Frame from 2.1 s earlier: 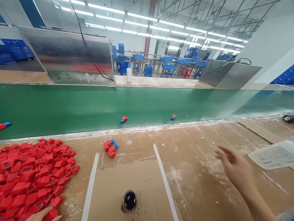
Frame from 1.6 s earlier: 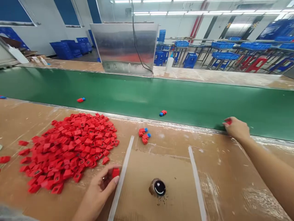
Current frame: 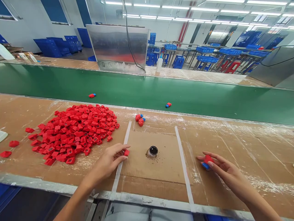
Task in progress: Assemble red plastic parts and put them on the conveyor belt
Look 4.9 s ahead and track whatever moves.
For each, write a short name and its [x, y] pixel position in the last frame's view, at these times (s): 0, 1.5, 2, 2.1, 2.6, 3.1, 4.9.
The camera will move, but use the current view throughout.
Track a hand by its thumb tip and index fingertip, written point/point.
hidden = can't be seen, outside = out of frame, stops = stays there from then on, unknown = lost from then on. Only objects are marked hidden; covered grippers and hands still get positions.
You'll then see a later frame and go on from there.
red plastic part with blue tip: [207, 161] [161, 152] [160, 152] [160, 151] [155, 162] [153, 169] hidden
red hollow plastic cap: [126, 153] [145, 166] [145, 167] [145, 167] [148, 171] [147, 173] hidden
left hand: [126, 154]/[131, 149] [147, 170]/[148, 167] [147, 171]/[148, 170] [148, 172]/[149, 169] [149, 175]/[152, 173] [149, 178]/[154, 173] [110, 137]/[107, 140]
right hand: [208, 161]/[202, 152] [161, 155]/[158, 151] [161, 155]/[157, 151] [161, 154]/[157, 149] [158, 166]/[155, 160] [155, 173]/[151, 168] unknown

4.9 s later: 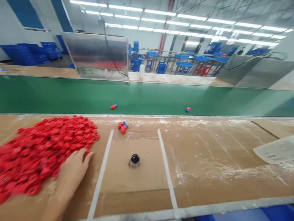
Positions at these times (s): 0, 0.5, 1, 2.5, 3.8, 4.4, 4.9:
red plastic part with blue tip: [188, 109] [188, 109] [197, 114] [153, 161] [140, 163] [142, 163] [138, 182]
red hollow plastic cap: [87, 153] [89, 158] [90, 162] [122, 173] [127, 181] [131, 185] [132, 188]

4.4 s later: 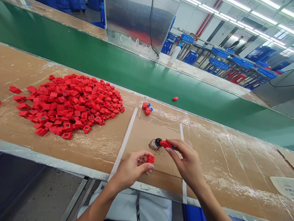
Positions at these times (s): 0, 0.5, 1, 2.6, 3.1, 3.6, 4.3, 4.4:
red plastic part with blue tip: [166, 144] [161, 159] [159, 163] hidden hidden hidden hidden hidden
red plastic part with blue tip: [175, 99] [175, 99] [175, 99] [175, 99] [175, 99] [218, 88] [188, 145] [183, 146]
red hollow plastic cap: hidden hidden hidden [122, 105] [124, 117] [127, 130] [144, 151] [144, 151]
left hand: [154, 165]/[154, 160] [153, 168]/[156, 165] [154, 170]/[158, 167] [123, 106]/[122, 105] unknown
right hand: [167, 147]/[165, 141] [163, 164]/[160, 157] [161, 167]/[157, 162] unknown

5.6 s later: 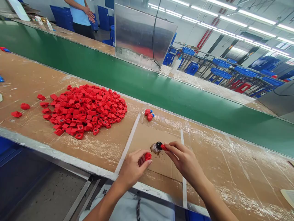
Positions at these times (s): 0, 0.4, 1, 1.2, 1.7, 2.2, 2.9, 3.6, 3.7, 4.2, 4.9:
red plastic part with blue tip: [164, 147] [164, 147] [163, 148] [163, 148] [166, 147] [169, 146] [167, 145] [169, 145] [170, 144] [158, 158] [154, 163]
red hollow plastic cap: [148, 157] [148, 157] [148, 157] [149, 158] [148, 158] [149, 157] [149, 159] [149, 159] [150, 159] [150, 160] [150, 163]
left hand: [150, 160]/[152, 155] [150, 161]/[152, 157] [152, 162]/[153, 158] [152, 162]/[153, 158] [152, 162]/[153, 159] [153, 162]/[152, 161] [154, 164]/[153, 162] [153, 164]/[153, 163] [153, 164]/[153, 162] [154, 167]/[155, 162] [151, 168]/[155, 169]
right hand: [167, 150]/[163, 147] [167, 150]/[163, 147] [167, 150]/[162, 148] [167, 150]/[162, 148] [168, 149]/[164, 145] [171, 145]/[167, 142] [169, 148]/[166, 144] [170, 147]/[168, 142] [172, 146]/[169, 141] [162, 162]/[157, 156] [158, 166]/[154, 165]

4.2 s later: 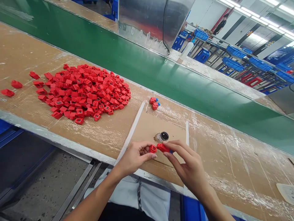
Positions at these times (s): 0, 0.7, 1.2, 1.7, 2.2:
red plastic part with blue tip: [163, 148] [158, 152] [157, 154] [161, 155] [160, 154]
left hand: [157, 156]/[158, 151] [154, 156]/[158, 158] [155, 159]/[156, 162] [156, 158]/[157, 158] [158, 156]/[154, 160]
right hand: [167, 152]/[163, 146] [162, 155]/[158, 154] [162, 157]/[157, 156] [164, 158]/[162, 154] [163, 159]/[160, 153]

